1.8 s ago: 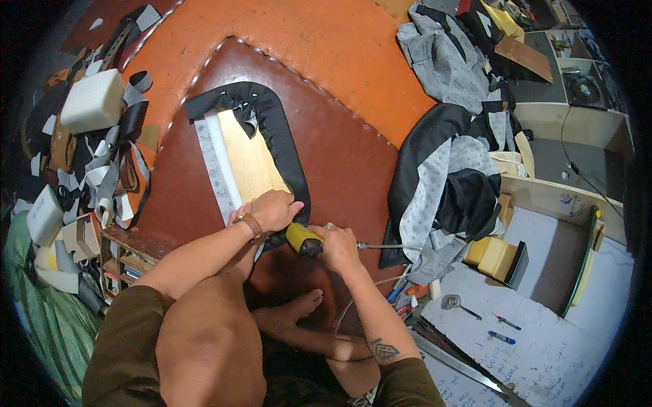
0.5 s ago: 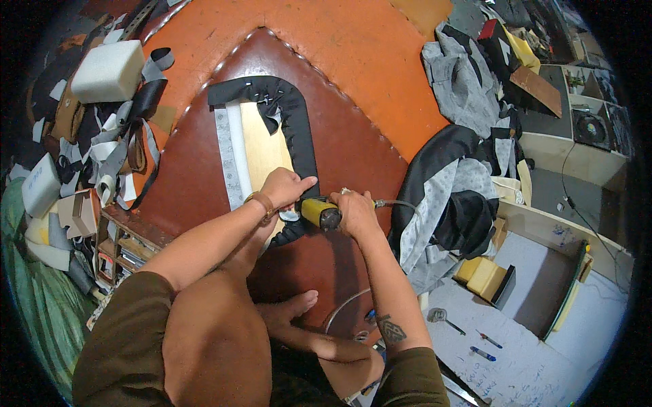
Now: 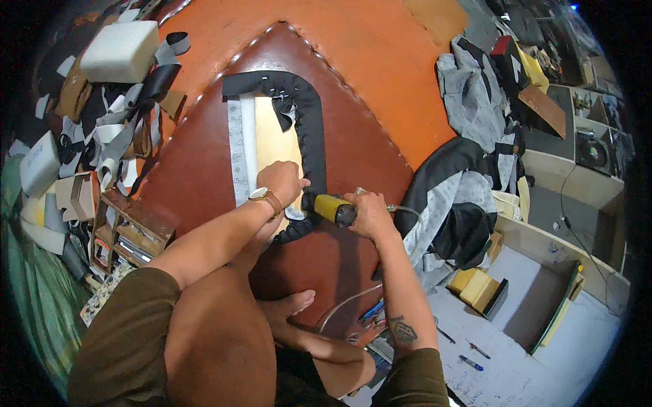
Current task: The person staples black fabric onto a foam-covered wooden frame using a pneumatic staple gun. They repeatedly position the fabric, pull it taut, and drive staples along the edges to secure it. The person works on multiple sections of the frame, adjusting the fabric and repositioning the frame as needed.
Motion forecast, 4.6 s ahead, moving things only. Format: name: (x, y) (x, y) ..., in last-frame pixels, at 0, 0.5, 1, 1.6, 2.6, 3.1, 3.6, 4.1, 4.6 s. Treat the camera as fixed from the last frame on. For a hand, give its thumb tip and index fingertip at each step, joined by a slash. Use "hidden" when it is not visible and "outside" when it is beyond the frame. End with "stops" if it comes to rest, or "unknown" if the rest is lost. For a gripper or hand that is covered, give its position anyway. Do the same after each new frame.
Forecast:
wooden panel with black fabric cover: (275, 151) (276, 150) (277, 151) (274, 154) (277, 153) (276, 155) (268, 159) (277, 179) (228, 184)
yellow pneumatic staple gun: (339, 211) (336, 197) (337, 186) (362, 240) (328, 230) (364, 227) stops
left hand: (307, 185)/(293, 183) (302, 184)/(290, 180) (301, 186)/(291, 180) (307, 211)/(297, 208) (296, 198)/(286, 188) (271, 161)/(262, 163) (236, 130)/(230, 136) (236, 100)/(225, 100) (247, 145)/(235, 143)
right hand: (350, 221)/(344, 202) (349, 206)/(342, 188) (349, 201)/(345, 181) (363, 253)/(365, 234) (334, 242)/(335, 226) (363, 241)/(375, 220) (297, 194)/(300, 187) (315, 222)/(317, 221) (294, 217)/(307, 206)

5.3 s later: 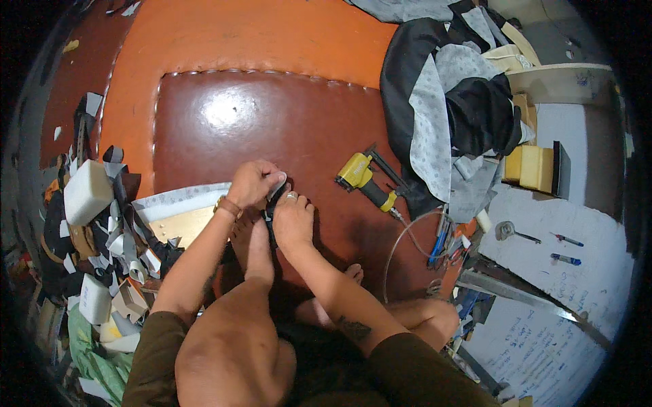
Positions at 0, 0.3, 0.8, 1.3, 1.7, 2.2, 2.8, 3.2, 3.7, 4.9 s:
yellow pneumatic staple gun: (368, 179) (368, 179) (364, 177) (367, 180) (367, 180) (367, 180) (366, 175) (329, 217) (303, 220) (325, 127)
left hand: (280, 175)/(279, 173) (279, 207)/(278, 202) (282, 225)/(281, 212) (268, 172)/(268, 151) (269, 175)/(267, 168) (280, 204)/(281, 199) (278, 228)/(282, 211) (283, 220)/(276, 194) (284, 218)/(273, 188) (150, 227)/(148, 231)
right hand: (285, 208)/(291, 198) (283, 219)/(287, 214) (354, 196)/(365, 175) (296, 204)/(300, 186) (290, 200)/(291, 188) (282, 222)/(284, 218) (368, 198)/(383, 164) (330, 218)/(333, 224) (300, 227)/(309, 224) (270, 209)/(265, 174)

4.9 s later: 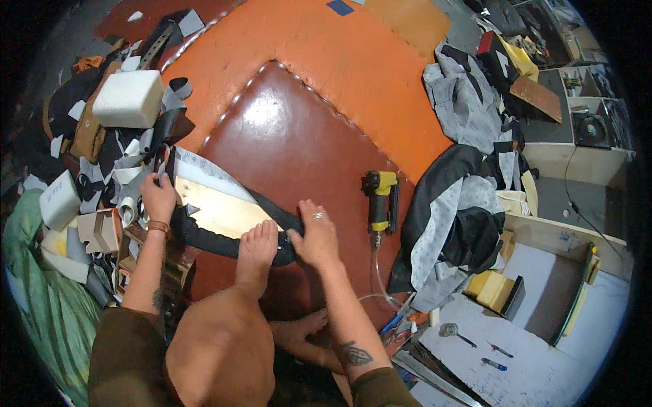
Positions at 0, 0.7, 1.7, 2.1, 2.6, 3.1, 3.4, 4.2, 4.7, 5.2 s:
wooden panel with black fabric cover: (226, 212) (298, 238) (288, 255) (305, 253) (298, 249) (297, 247) (299, 249) (295, 246) (291, 219) (282, 193)
yellow pneumatic staple gun: (380, 198) (380, 198) (380, 198) (380, 198) (374, 191) (340, 204) (309, 203) (344, 199) (372, 210) (372, 210)
left hand: (163, 177)/(157, 179) (280, 186)/(282, 177) (270, 188)/(268, 184) (281, 192)/(271, 184) (278, 194)/(274, 190) (278, 195)/(261, 160) (275, 199)/(260, 162) (256, 203)/(250, 179) (261, 198)/(261, 205) (322, 205)/(299, 222)
right hand: (293, 232)/(305, 202) (323, 259)/(331, 249) (278, 204)/(279, 200) (272, 211)/(272, 207) (366, 201)/(392, 187) (337, 221)/(345, 190) (307, 217)/(314, 206) (339, 209)/(355, 190) (326, 242)/(333, 240) (312, 230)/(318, 233)

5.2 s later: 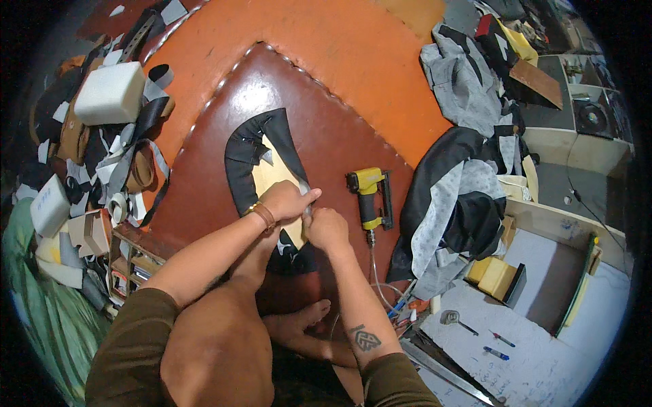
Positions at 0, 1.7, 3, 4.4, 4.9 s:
wooden panel with black fabric cover: (273, 181) (269, 188) (270, 189) (271, 188) (272, 198)
yellow pneumatic staple gun: (369, 195) (329, 227) (326, 267) (321, 232) (321, 226)
left hand: (317, 192)/(293, 210) (291, 201)/(281, 206) (297, 247)/(285, 240) (297, 208)/(285, 211) (290, 162)/(277, 173)
right hand: (306, 218)/(313, 221) (345, 237)/(337, 218) (339, 273)/(331, 256) (334, 239)/(331, 221) (339, 234)/(332, 217)

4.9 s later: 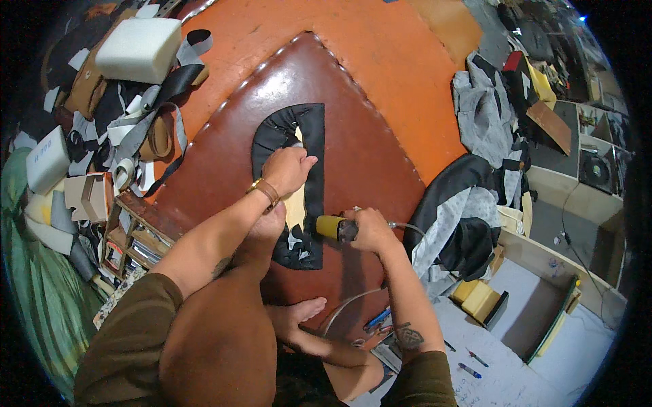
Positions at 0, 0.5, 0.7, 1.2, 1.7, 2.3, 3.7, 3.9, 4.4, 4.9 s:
wooden panel with black fabric cover: (293, 191) (291, 191) (293, 191) (292, 188) (291, 187) (290, 183) (350, 307) (435, 398) outside (339, 309)
yellow pneumatic staple gun: (341, 229) (342, 185) (341, 172) (342, 163) (330, 152) (359, 182) (395, 323) stops
left hand: (315, 159)/(299, 167) (306, 160)/(295, 162) (307, 159)/(297, 162) (305, 141)/(295, 149) (300, 140)/(293, 146) (297, 141)/(290, 147) (212, 402)/(155, 367) outside outside (313, 345)/(292, 311)
right hand: (350, 237)/(345, 219) (349, 197)/(345, 181) (345, 185)/(344, 168) (342, 177)/(341, 164) (333, 168)/(336, 154) (361, 197)/(370, 183) (360, 342)/(357, 331) outside/(378, 397) outside (333, 336)/(349, 317)

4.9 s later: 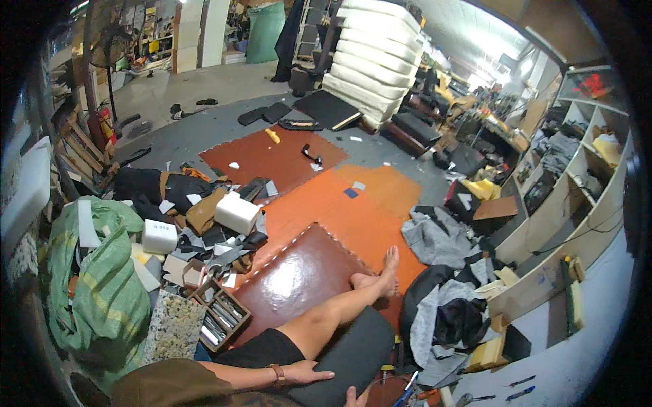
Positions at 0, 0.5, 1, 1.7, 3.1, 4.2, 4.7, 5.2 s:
left hand: (334, 376)/(317, 369) (342, 359)/(331, 360) (341, 361)/(331, 359) (328, 357)/(322, 356) (331, 359)/(320, 353) (325, 354)/(319, 352) (320, 346)/(316, 349) (325, 357)/(320, 354)
right hand: (352, 387)/(365, 378) (350, 376)/(356, 372) (347, 376)/(354, 371) (340, 369)/(350, 367) (340, 369)/(346, 370) (338, 366)/(340, 367) stops

